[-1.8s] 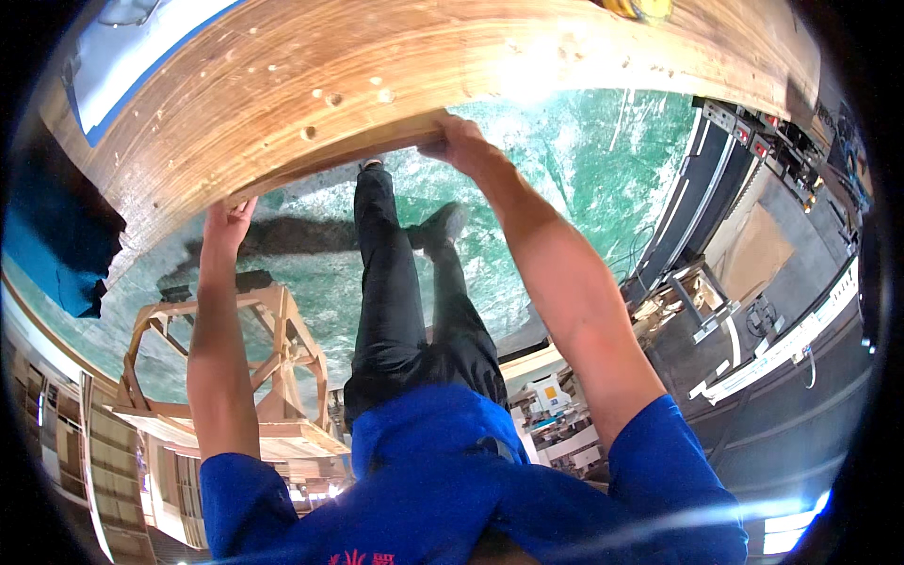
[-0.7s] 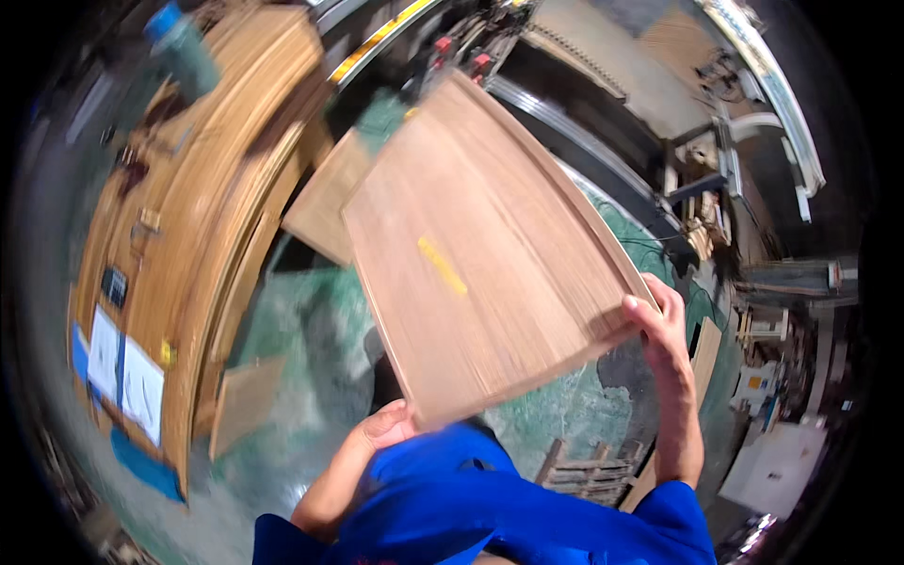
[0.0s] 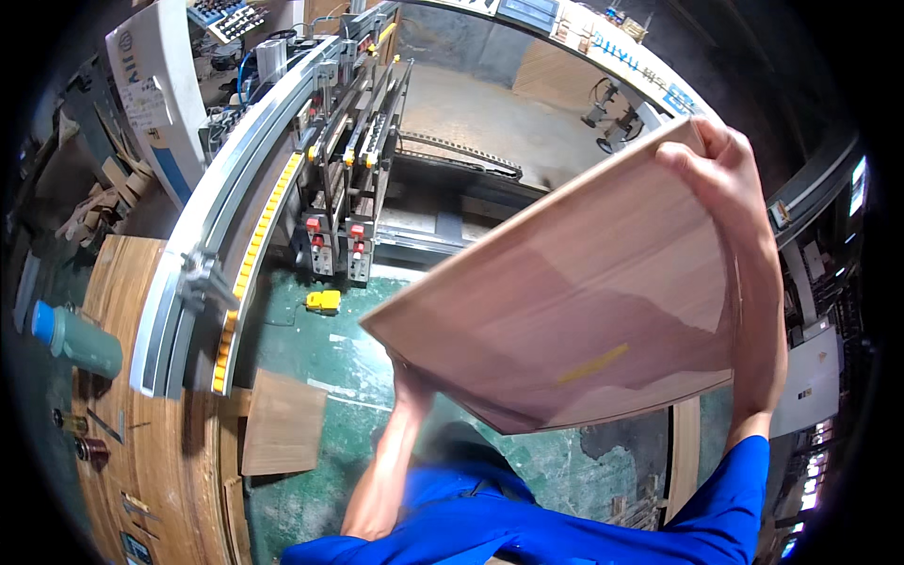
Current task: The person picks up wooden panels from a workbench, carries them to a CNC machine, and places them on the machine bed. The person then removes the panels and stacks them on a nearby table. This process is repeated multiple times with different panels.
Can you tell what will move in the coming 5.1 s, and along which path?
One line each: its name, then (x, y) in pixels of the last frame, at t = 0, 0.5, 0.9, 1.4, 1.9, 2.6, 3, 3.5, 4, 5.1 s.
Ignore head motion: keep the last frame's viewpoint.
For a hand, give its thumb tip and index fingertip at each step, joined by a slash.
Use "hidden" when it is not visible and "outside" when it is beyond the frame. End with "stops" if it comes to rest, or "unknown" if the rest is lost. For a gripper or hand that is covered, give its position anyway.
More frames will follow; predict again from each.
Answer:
wooden panel with yellow mark: (579, 297) (424, 216) (381, 210) (388, 147) (392, 114) (377, 108) (377, 108) (380, 115) (376, 111) (372, 115)
left hand: (400, 346)/(414, 329) (337, 290)/(348, 286) (328, 295)/(336, 301) (367, 194)/(376, 203) (394, 131)/(394, 139) (385, 135)/(384, 139) (392, 138)/(393, 145) (302, 142)/(296, 150) (229, 119)/(220, 125) (228, 119)/(222, 127)
right hand: (660, 149)/(667, 147) (449, 118)/(462, 127) (362, 138)/(370, 137) (447, 119)/(460, 113) (436, 113)/(434, 118) (416, 109)/(415, 114) (418, 110)/(416, 116) (418, 106)/(415, 115) (388, 114)/(385, 121) (345, 123)/(343, 128)

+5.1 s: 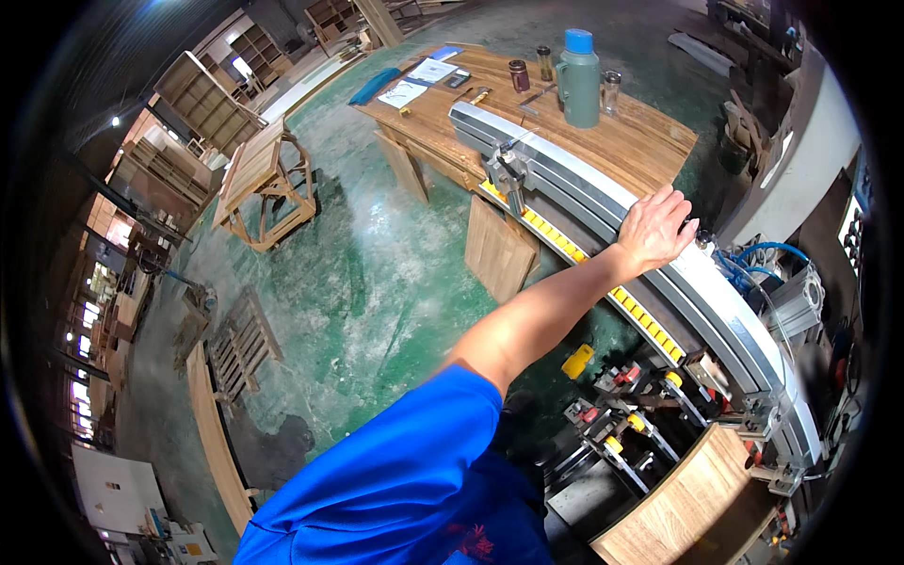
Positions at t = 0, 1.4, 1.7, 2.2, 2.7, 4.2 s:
wooden panel with yellow mark: (692, 511) (618, 465) (630, 453) (636, 449) (635, 449) (635, 440)
left hand: (693, 225)/(684, 216) (701, 238)/(697, 217) (705, 228)/(692, 218) (702, 218)/(695, 205) (703, 220)/(695, 202) (561, 433)/(563, 430)
right hand: (705, 468)/(705, 467) (572, 545)/(574, 544) (583, 526)/(578, 519) (584, 523)/(581, 514) (583, 523)/(583, 518) (615, 497)/(612, 497)

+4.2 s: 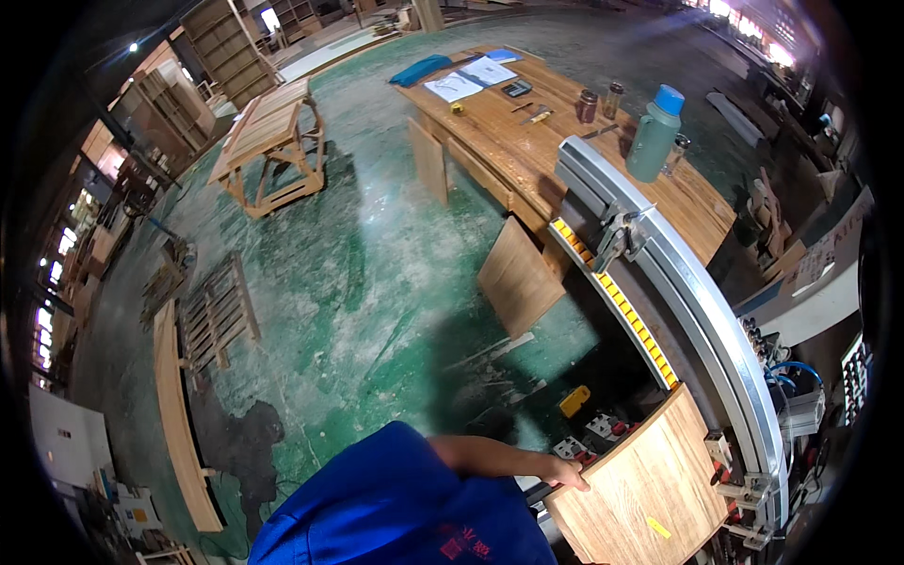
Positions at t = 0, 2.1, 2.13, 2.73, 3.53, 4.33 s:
wooden panel with yellow mark: (647, 494) (345, 240) (345, 236) (324, 158) (321, 88) (299, 99)
left hand: (592, 489)/(585, 482) (301, 282)/(312, 287) (301, 278)/(312, 282) (285, 190)/(283, 202) (306, 70)/(309, 71) (272, 106)/(279, 108)
right hand: (619, 540)/(612, 539) (364, 212)/(364, 219) (362, 208)/(362, 216) (326, 141)/(332, 145) (341, 82)/(347, 87) (316, 67)/(323, 69)

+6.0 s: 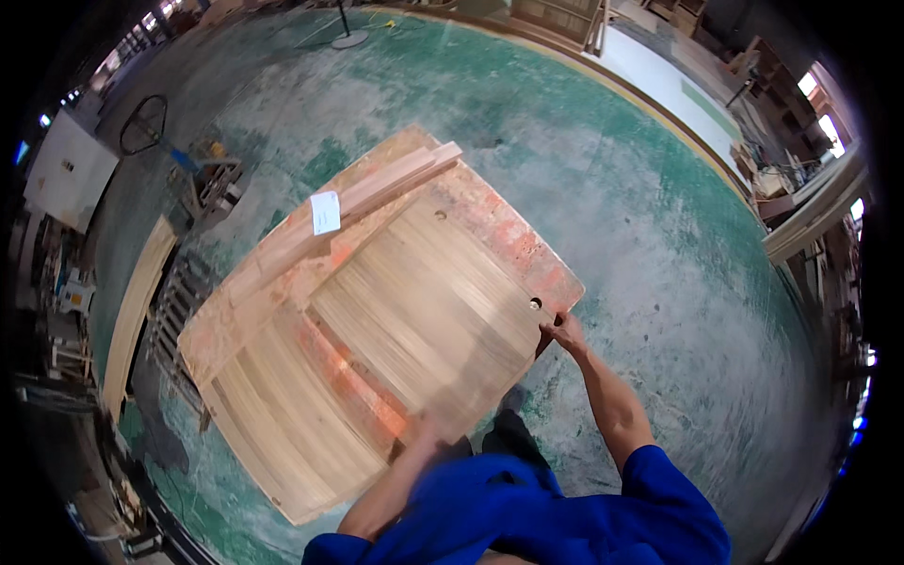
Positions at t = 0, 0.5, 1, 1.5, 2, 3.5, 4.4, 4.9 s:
left hand: (426, 405)/(428, 405) (421, 416)/(418, 421) (423, 419)/(421, 428) (434, 420)/(435, 426) (425, 416)/(423, 426) (581, 441)/(576, 444) outside (393, 550)/(401, 549)
right hand: (542, 325)/(548, 318) (571, 355)/(572, 346) (631, 420)/(630, 421) (573, 410)/(571, 408) (570, 480)/(568, 479) outside outside outside

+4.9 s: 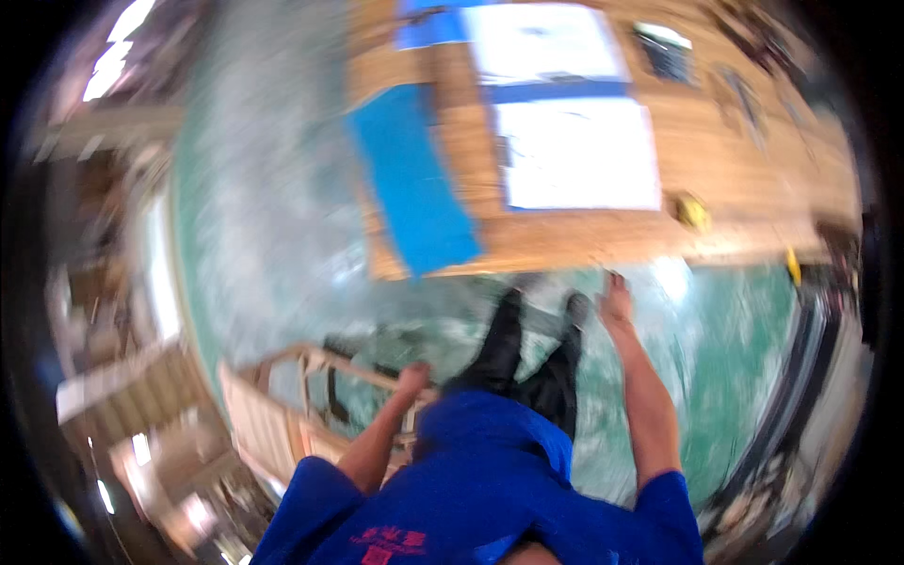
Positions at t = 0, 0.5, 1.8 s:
left hand: (429, 377)/(427, 367) (519, 476)/(518, 478) (525, 479)/(531, 480)
right hand: (601, 295)/(609, 272) (591, 256)/(588, 244) (573, 282)/(571, 273)

